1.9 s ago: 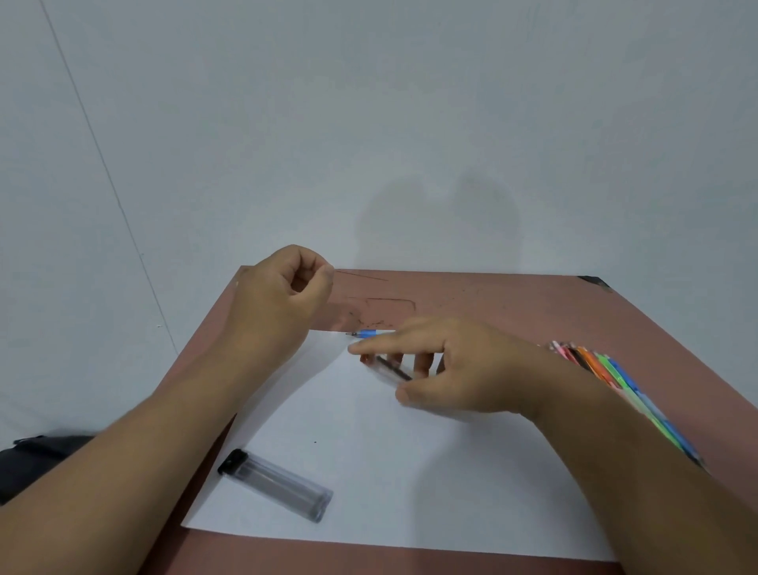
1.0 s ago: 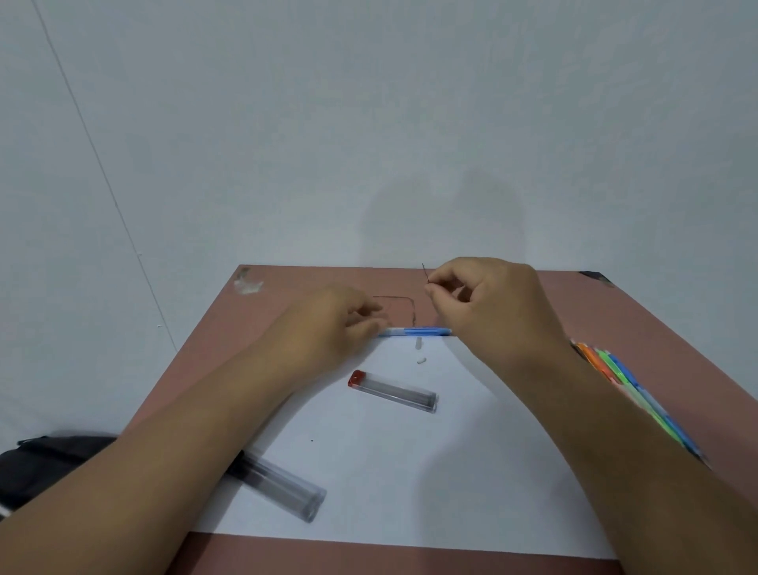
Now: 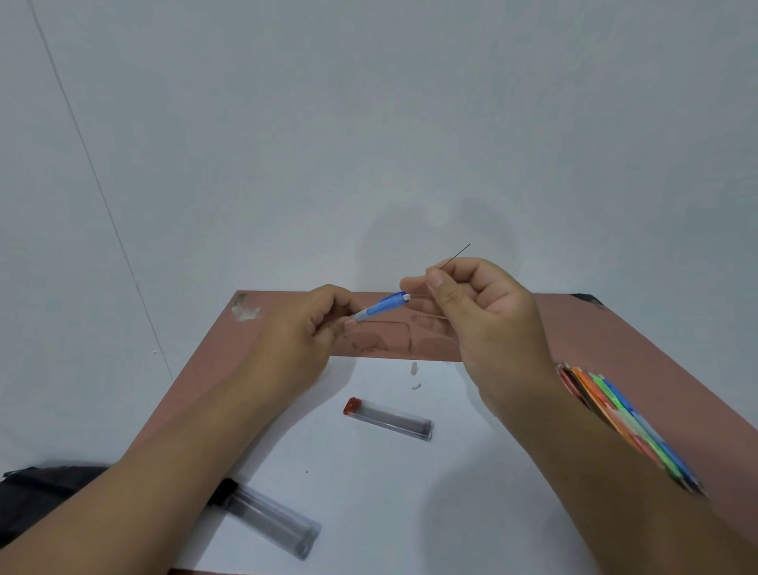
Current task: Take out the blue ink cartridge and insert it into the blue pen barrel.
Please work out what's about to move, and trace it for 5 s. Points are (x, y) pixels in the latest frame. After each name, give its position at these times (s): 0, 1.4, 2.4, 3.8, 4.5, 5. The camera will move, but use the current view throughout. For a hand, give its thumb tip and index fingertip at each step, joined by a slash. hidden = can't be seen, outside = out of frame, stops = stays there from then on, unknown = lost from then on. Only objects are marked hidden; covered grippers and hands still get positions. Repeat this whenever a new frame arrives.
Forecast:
thin pencil lead: (443, 266) (415, 293) (410, 283) hidden hidden hidden
tiny white eraser: (417, 387) (417, 387) (417, 387) (416, 304) (414, 307) (415, 319)
left hand: (345, 320)/(363, 314) (356, 320)/(370, 312) (356, 324)/(366, 318) (332, 328)/(358, 326) stops
right hand: (435, 277)/(429, 280) (411, 300)/(403, 294) (410, 308)/(406, 287) (430, 311)/(423, 312) (428, 312)/(422, 317) (431, 317)/(422, 329)

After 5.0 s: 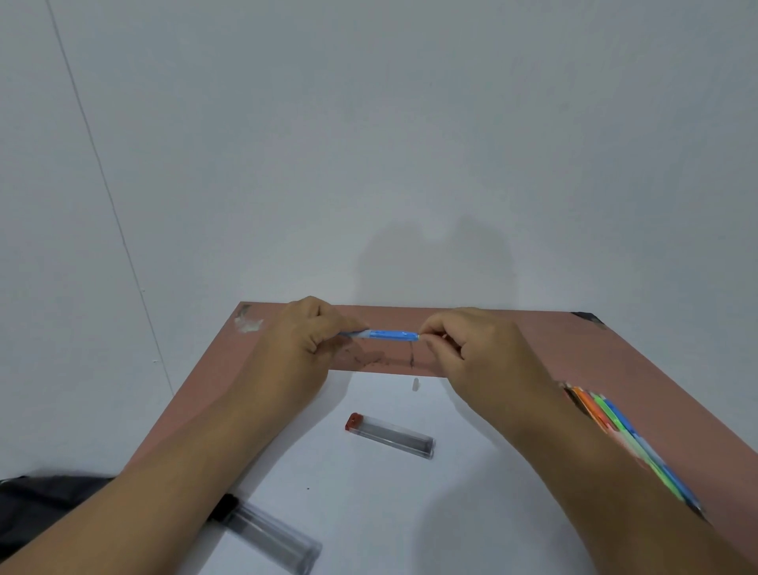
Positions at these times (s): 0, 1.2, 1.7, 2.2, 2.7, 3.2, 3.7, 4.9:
blue mechanical pencil: (365, 333) (350, 328) (356, 328) (381, 327) (482, 325) (481, 335) (484, 335) (487, 333)
tiny white eraser: (419, 337) (405, 326) hidden hidden hidden hidden hidden hidden
small clear pencil cap: (416, 384) (422, 327) (416, 325) (436, 305) (527, 286) (536, 299) (539, 296) (541, 293)
left hand: (338, 342)/(367, 326) (321, 335)/(354, 318) (329, 338)/(362, 319) (364, 344)/(391, 323) (366, 305)/(397, 346) (373, 308)/(427, 376) (377, 315)/(432, 377) (382, 320)/(434, 374)
right hand: (434, 334)/(425, 346) (427, 329)/(422, 326) (420, 322)/(422, 314) (436, 296)/(419, 313) (525, 279)/(499, 294) (528, 294)/(516, 322) (530, 294)/(521, 325) (536, 286)/(522, 321)

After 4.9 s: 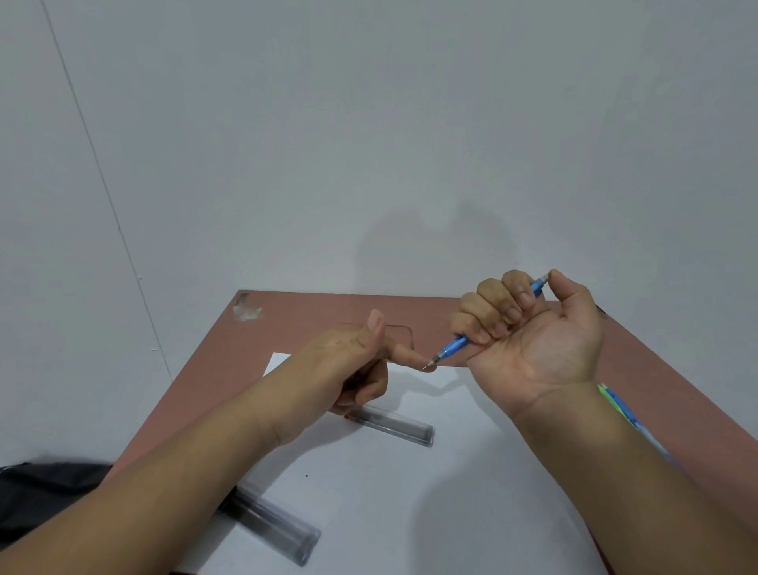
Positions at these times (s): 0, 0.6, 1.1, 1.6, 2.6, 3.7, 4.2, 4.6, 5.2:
blue mechanical pencil: (489, 320) (490, 317) (486, 317) (485, 318) (493, 316) (479, 325) (471, 315) (463, 293) (673, 432)
small clear pencil cap: (545, 279) (545, 272) (537, 265) (533, 266) (550, 271) hidden (522, 270) (496, 237) hidden
left hand: (382, 306)/(435, 361) (384, 310)/(431, 363) (394, 324)/(429, 370) (391, 331)/(429, 372) (408, 382)/(424, 337) (410, 378)/(427, 328) (411, 370)/(423, 325) (432, 352)/(432, 313) (597, 467)/(576, 407)
right hand: (540, 273)/(525, 308) (539, 265)/(521, 306) (530, 260)/(512, 307) (529, 261)/(510, 310) (542, 266)/(528, 305) (527, 280)/(518, 313) (517, 261)/(485, 295) (466, 269)/(455, 263) (656, 394)/(639, 382)

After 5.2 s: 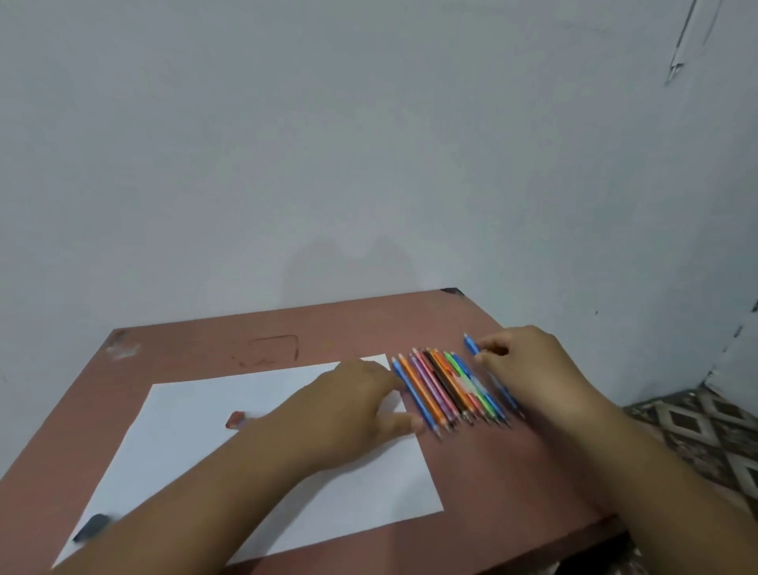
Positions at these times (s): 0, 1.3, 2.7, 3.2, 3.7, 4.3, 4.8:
blue mechanical pencil: (494, 376) hidden hidden hidden hidden hidden (334, 431)
lead case with red cap: (245, 421) hidden (246, 438) (209, 451) (201, 452) (208, 430) (343, 407)
bunch of colorful mechanical pencils: (450, 390) (434, 363) (310, 390) (265, 433) (252, 445) (263, 448) (263, 448)
left hand: (427, 413)/(419, 372) (372, 390)/(364, 356) (267, 427)/(274, 419) (235, 448)/(225, 415) (206, 447)/(232, 409) (205, 425)/(220, 411) (185, 482)/(187, 483)
right hand: (480, 350)/(471, 343) (429, 365)/(429, 348) (315, 401)/(299, 361) (254, 420)/(260, 384) (241, 415)/(266, 377) (232, 434)/(266, 398) (363, 406)/(388, 431)

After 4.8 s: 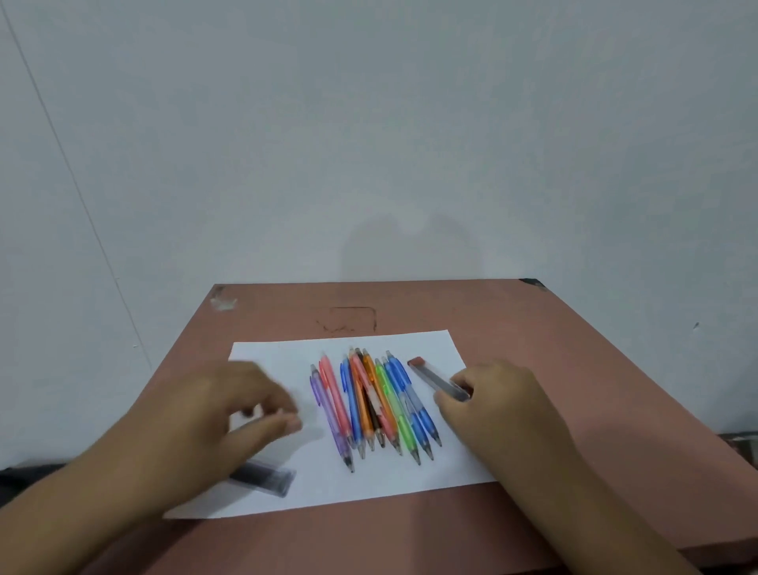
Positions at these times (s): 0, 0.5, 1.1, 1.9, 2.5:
lead case with red cap: (438, 379) (428, 389) (393, 312) stops
lead case with black cap: (251, 474) (227, 463) (267, 425) (286, 344) (300, 318)
white sheet of paper: (338, 414) (338, 414) (338, 414) (346, 342) (346, 319)
left hand: (295, 422)/(291, 425) (259, 476)/(269, 455) (243, 486)/(275, 433) (274, 372)/(289, 344) (291, 346)/(304, 316)
right hand: (444, 384)/(467, 411) (431, 410)/(432, 374) (471, 479)/(461, 454) (433, 378)/(426, 355) (430, 346)/(425, 330)

